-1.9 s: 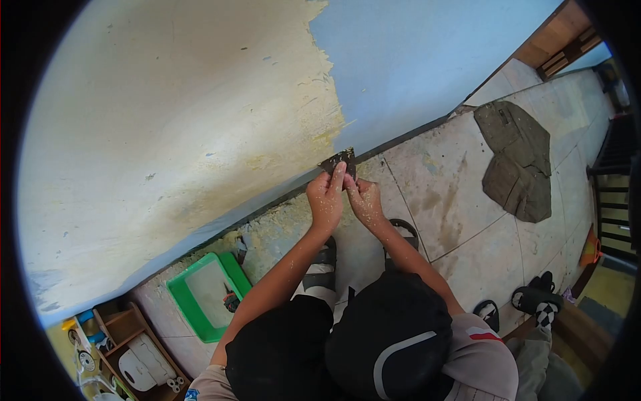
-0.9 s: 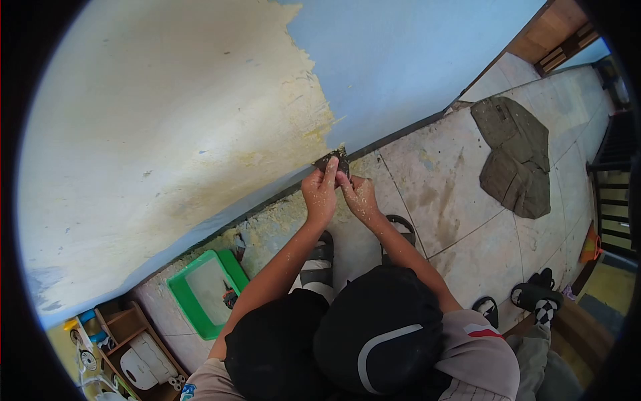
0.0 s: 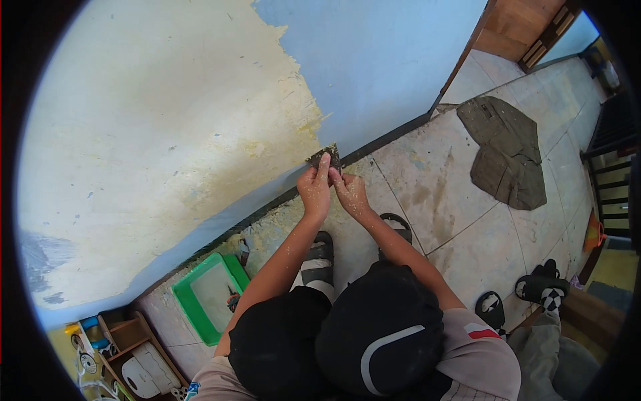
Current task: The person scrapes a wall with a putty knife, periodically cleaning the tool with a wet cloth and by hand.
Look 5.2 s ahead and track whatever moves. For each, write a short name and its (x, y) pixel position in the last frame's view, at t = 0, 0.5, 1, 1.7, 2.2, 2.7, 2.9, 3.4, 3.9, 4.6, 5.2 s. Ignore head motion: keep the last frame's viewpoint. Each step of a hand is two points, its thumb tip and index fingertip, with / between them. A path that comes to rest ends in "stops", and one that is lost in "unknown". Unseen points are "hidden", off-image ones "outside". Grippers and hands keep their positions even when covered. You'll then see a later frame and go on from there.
left hand: (325, 156)/(333, 172) (324, 156)/(331, 173) (326, 159)/(328, 173) (322, 160)/(329, 174) (321, 159)/(328, 168) (320, 158)/(325, 167) (320, 159)/(327, 171) (319, 161)/(325, 169) (319, 160)/(325, 169) (310, 154)/(319, 162) (317, 159)/(324, 168)

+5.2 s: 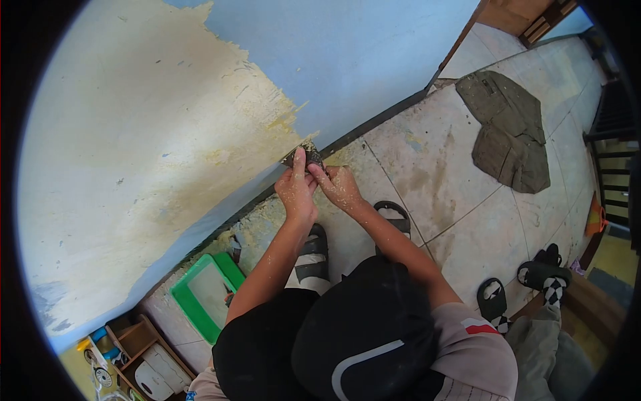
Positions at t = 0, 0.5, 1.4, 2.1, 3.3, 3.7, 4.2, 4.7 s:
metal putty knife: (303, 157) (301, 159) (296, 157) (298, 157) (295, 154) (293, 153) (280, 142) (291, 151)
left hand: (299, 151)/(309, 160) (298, 150)/(305, 158) (294, 152)/(301, 160) (296, 157)/(304, 162) (292, 154)/(296, 165) (290, 151)/(297, 167) (275, 140)/(281, 162) (288, 149)/(292, 168)
right hand: (310, 167)/(322, 179) (308, 166)/(322, 182) (305, 165)/(317, 183) (307, 166)/(318, 185) (304, 163)/(319, 182) (302, 163)/(316, 183) (290, 147)/(303, 161) (302, 161)/(316, 179)

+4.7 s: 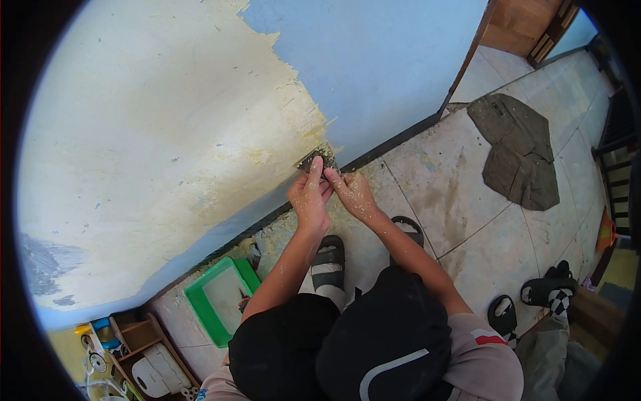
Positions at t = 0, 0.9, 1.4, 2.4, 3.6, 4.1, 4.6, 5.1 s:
metal putty knife: (319, 161) (320, 162) (318, 164) (316, 163) (332, 170) (331, 168) (330, 171) (319, 157)
left hand: (317, 159)/(319, 175) (312, 160)/(319, 165) (313, 161)/(319, 173) (308, 160)/(316, 168) (325, 164)/(333, 168) (323, 164)/(329, 169) (320, 167)/(327, 172) (306, 153)/(317, 154)
right hand: (327, 172)/(338, 190) (328, 170)/(337, 188) (329, 172)/(342, 193) (324, 170)/(332, 191) (346, 183)/(351, 201) (344, 175)/(350, 201) (342, 179)/(351, 203) (333, 162)/(346, 185)

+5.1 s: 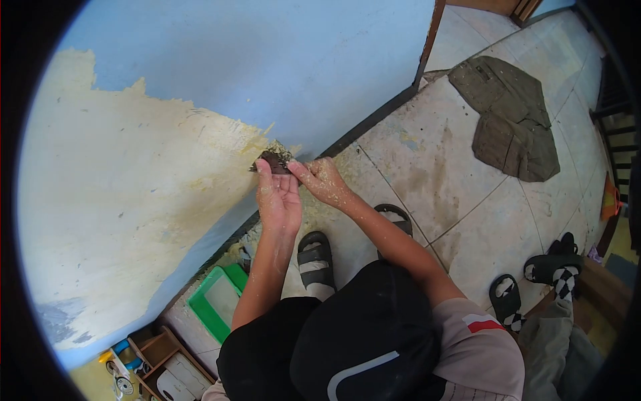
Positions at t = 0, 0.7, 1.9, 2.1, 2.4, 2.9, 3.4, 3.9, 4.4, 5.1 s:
metal putty knife: (274, 162) (290, 169) (282, 164) (284, 167) (282, 168) (281, 165) (274, 162) (283, 166) stops
left hand: (257, 163)/(272, 160) (276, 169)/(287, 170) (263, 164)/(278, 163) (267, 165)/(281, 165) (266, 165)/(280, 165) (264, 163)/(278, 162) (256, 161)/(269, 162) (270, 168)/(277, 174) (270, 170)/(272, 179) (268, 169)/(276, 171)
right hand: (291, 165)/(312, 185) (302, 175)/(322, 195) (297, 170)/(318, 190) (298, 168)/(316, 194) (296, 169)/(315, 195) (295, 169)/(314, 193) (291, 166)/(309, 191) (296, 167)/(312, 195) (295, 170)/(310, 196) (297, 175)/(310, 194)

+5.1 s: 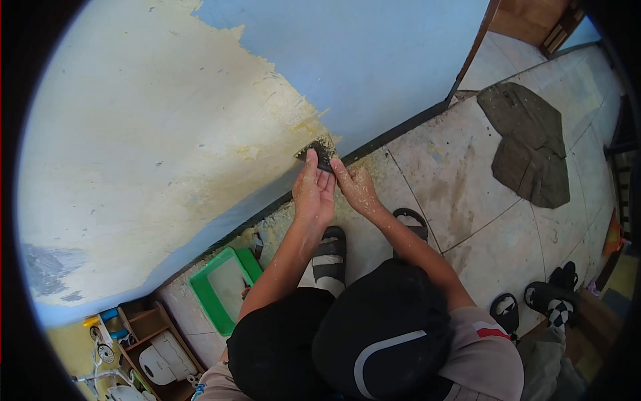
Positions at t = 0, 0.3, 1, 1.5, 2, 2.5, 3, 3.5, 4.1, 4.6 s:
metal putty knife: (319, 154) (306, 147) (313, 155) (312, 155) (311, 154) (310, 152) (320, 153) (336, 157) (334, 157) (329, 152)
left hand: (308, 154)/(315, 157) (295, 146)/(304, 152) (304, 153)/(310, 154) (303, 153)/(311, 154) (303, 153)/(305, 159) (299, 150)/(309, 151) (310, 156)/(320, 155) (329, 158)/(334, 161) (325, 154)/(331, 161) (320, 150)/(325, 158)
right hand: (334, 164)/(341, 186) (323, 155)/(338, 175) (329, 161)/(340, 192) (329, 160)/(338, 191) (325, 159)/(333, 193) (326, 154)/(337, 182) (338, 160)/(348, 186) (350, 163)/(357, 189) (346, 161)/(355, 186) (341, 158)/(348, 182)

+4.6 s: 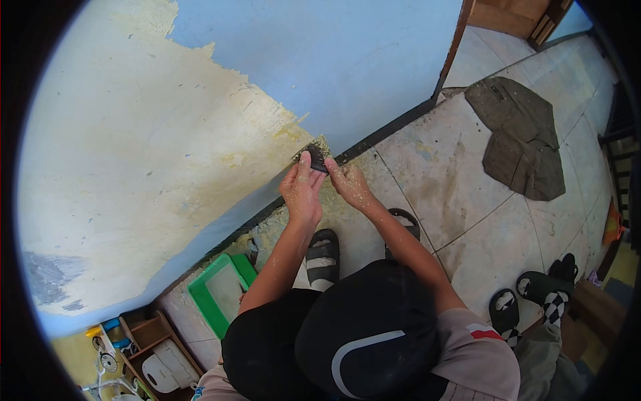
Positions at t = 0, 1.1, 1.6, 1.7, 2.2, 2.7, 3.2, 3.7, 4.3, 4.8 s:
metal putty knife: (314, 156) (281, 138) (318, 160) (318, 160) (319, 161) (311, 154) (319, 158) (318, 159) (318, 157) (314, 156)
left hand: (305, 155)/(310, 162) (263, 140)/(277, 141) (307, 160)/(314, 164) (308, 159)/(315, 164) (310, 158)/(315, 167) (302, 151)/(308, 160) (311, 157)/(315, 166) (308, 157)/(312, 167) (307, 153)/(310, 165) (303, 151)/(309, 162)
right hand: (326, 161)/(335, 184) (299, 142)/(311, 158) (330, 166)/(337, 181) (329, 164)/(335, 179) (330, 165)/(339, 184) (321, 156)/(331, 172) (331, 162)/(341, 181) (330, 162)/(336, 175) (330, 162)/(335, 178) (329, 162)/(334, 185)

